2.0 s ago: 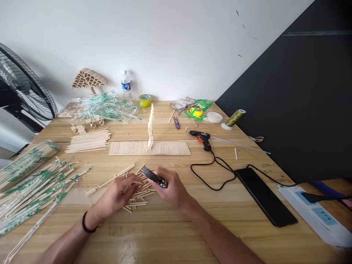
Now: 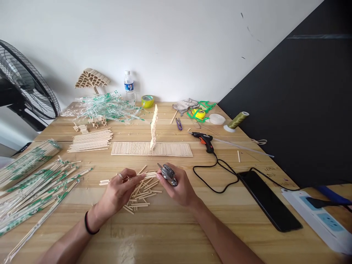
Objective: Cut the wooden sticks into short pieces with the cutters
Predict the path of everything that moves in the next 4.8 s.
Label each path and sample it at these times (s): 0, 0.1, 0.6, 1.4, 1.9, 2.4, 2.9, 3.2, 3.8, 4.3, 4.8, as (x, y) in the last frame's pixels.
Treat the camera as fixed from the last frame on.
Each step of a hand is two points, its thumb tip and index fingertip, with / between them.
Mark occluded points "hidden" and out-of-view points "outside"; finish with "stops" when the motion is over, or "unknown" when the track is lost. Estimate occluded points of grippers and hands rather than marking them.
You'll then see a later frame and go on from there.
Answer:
wooden measuring stick with end blocks: (128, 178) (128, 178) (129, 179) (129, 180) (130, 180) (128, 179) (128, 179) (127, 179) (125, 180) (117, 168) (103, 160)
left hand: (134, 181)/(144, 175) (134, 181)/(144, 175) (135, 182)/(143, 176) (136, 182)/(141, 180) (138, 182)/(140, 179) (136, 181)/(139, 178) (136, 180)/(138, 179) (135, 178)/(137, 177) (134, 175)/(136, 178) (127, 168)/(125, 166) (110, 158)/(107, 157)
right hand: (159, 174)/(161, 180) (159, 175)/(160, 181) (159, 175)/(158, 177) (156, 179)/(157, 181) (154, 181)/(155, 181) (154, 180)/(157, 178) (155, 181)/(157, 181) (157, 180)/(157, 176) (159, 180)/(158, 181) (162, 181)/(164, 185) (161, 178)/(167, 186)

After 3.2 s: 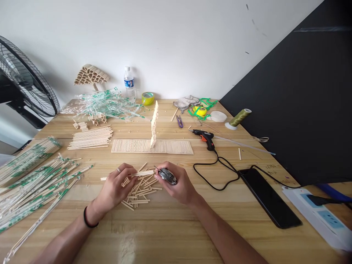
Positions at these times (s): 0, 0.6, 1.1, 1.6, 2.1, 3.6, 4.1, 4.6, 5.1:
grey and black cutters: (167, 176) (167, 174) (163, 174) (165, 171) (154, 183) (176, 199) (181, 201) (184, 202) (180, 199)
wooden measuring stick with end blocks: (128, 176) (125, 177) (117, 165) (104, 157) (106, 166) (99, 185) (105, 188) (103, 185) (80, 151)
left hand: (136, 175)/(138, 174) (134, 173)/(137, 175) (128, 165)/(126, 164) (110, 155)/(108, 155) (108, 163)/(106, 172) (104, 184)/(104, 186) (107, 187)/(108, 189) (104, 185)/(105, 189) (88, 154)/(85, 152)
right hand: (157, 178)/(158, 174) (159, 177)/(159, 178) (162, 179)/(164, 182) (162, 175)/(168, 183) (162, 187)/(163, 189) (184, 202)/(183, 205) (186, 202)/(185, 207) (186, 202)/(187, 208) (183, 201)/(184, 206)

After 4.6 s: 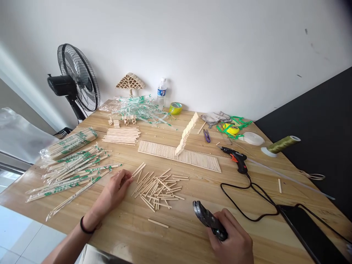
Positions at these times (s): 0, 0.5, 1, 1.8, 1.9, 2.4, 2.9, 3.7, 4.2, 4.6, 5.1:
grey and black cutters: (209, 219) (204, 215) (199, 213) (191, 218) (188, 209) (178, 186) (215, 177) (230, 174) (231, 178) (227, 181) (191, 185)
wooden measuring stick with end blocks: (129, 177) (113, 142) (114, 139) (132, 149) (140, 157) (154, 173) (152, 166) (149, 168) (148, 169) (146, 170) (141, 168)
long wooden stick: hidden hidden hidden (136, 148) (145, 156) (162, 173) (179, 173) (183, 169) (183, 170) (181, 172) (175, 166)
left hand: (131, 178)/(130, 182) (118, 147)/(116, 144) (119, 143)/(120, 141) (140, 150)/(137, 153) (149, 159)/(145, 162) (160, 173)/(161, 178) (155, 170)/(158, 174) (156, 169)/(157, 173) (159, 170)/(154, 174) (159, 171)/(148, 175) (157, 167)/(139, 172)
right hand: (210, 220)/(211, 226) (207, 217)/(209, 223) (207, 219)/(207, 222) (204, 223)/(197, 216) (199, 215)/(191, 206) (172, 185)/(172, 185) (194, 173)/(191, 177) (207, 169)/(205, 172) (205, 171)/(203, 172) (202, 173)/(199, 176) (190, 187)/(184, 176)

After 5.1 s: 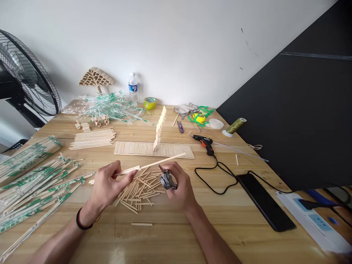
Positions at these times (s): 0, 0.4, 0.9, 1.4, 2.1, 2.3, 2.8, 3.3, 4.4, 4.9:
grey and black cutters: (168, 179) (156, 183) (151, 185) (153, 176) (157, 176) (151, 180) (151, 191) (145, 187) (164, 176) (163, 179)
wooden measuring stick with end blocks: (115, 175) (119, 180) (123, 182) (120, 180) (118, 173) (115, 176) (115, 176) (115, 176) (118, 175) (126, 179)
long wooden stick: (151, 164) (162, 177) (167, 179) (162, 169) (162, 166) (157, 168) (153, 170) (150, 161) hidden hidden
left hand: (133, 170)/(114, 179) (137, 177)/(119, 186) (138, 180)/(123, 188) (139, 174)/(123, 183) (128, 165)/(125, 169) (130, 173)/(134, 163) (146, 189)/(151, 184) (139, 179)/(144, 174) (126, 168)/(125, 168) (138, 175)/(139, 176)
right hand: (167, 181)/(160, 172) (162, 184)/(155, 172) (159, 184)/(153, 171) (161, 182)/(159, 177) (160, 181)/(163, 182) (157, 186)/(158, 184) (152, 193)/(152, 188) (155, 191)/(154, 188) (160, 179)/(156, 164) (158, 181)/(154, 161)

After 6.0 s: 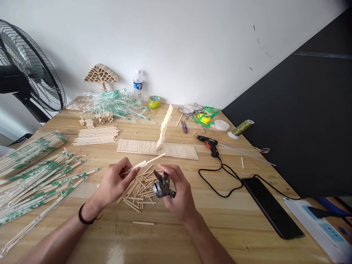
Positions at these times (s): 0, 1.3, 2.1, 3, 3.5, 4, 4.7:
grey and black cutters: (163, 186) (159, 176) (155, 179) (152, 193) (150, 184) (159, 182) (178, 173)
wooden measuring stick with end blocks: (122, 174) (125, 184) (119, 168) stops
wooden stick piece: (147, 163) (159, 171) (154, 171) (151, 174) hidden hidden hidden
left hand: (139, 168)/(128, 177) (145, 178)/(136, 185) (135, 169)/(141, 158) (147, 192)/(154, 182) (136, 171)/(142, 163) (145, 179)/(151, 184) (130, 164)/(131, 163)
right hand: (165, 187)/(158, 167) (165, 180)/(165, 180) (162, 184)/(162, 183) (154, 193)/(155, 190) (159, 189)/(159, 188) (159, 186)/(153, 175) (164, 175)/(163, 178)

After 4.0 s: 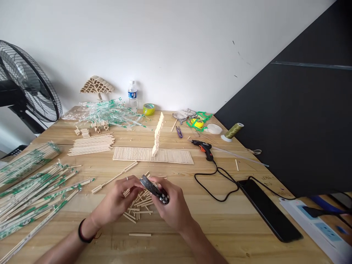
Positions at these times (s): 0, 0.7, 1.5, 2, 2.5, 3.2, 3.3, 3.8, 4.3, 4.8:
grey and black cutters: (155, 190) (173, 179) (177, 175) (179, 177) (183, 176) (177, 176) (178, 176) (174, 175) (176, 174) (177, 172)
wooden measuring stick with end blocks: (115, 177) (117, 176) (122, 186) (128, 187) (130, 187) (132, 188) (132, 188) (132, 189) (133, 188) (127, 184)
left hand: (141, 187)/(147, 192) (125, 172)/(126, 172) (136, 183)/(138, 187) (134, 189)/(146, 185) (135, 188)/(145, 185) (134, 190)/(145, 187) (134, 190)/(146, 187) (135, 191)/(146, 185) (134, 192)/(146, 188) (136, 183)/(141, 178)
right hand: (155, 194)/(149, 183) (159, 182)/(158, 186) (162, 178)/(161, 182) (162, 179)/(163, 181) (164, 179)/(164, 182) (164, 182)/(162, 181) (165, 183)/(162, 181) (164, 185)/(161, 184) (166, 183)/(163, 182) (166, 177)/(164, 179)

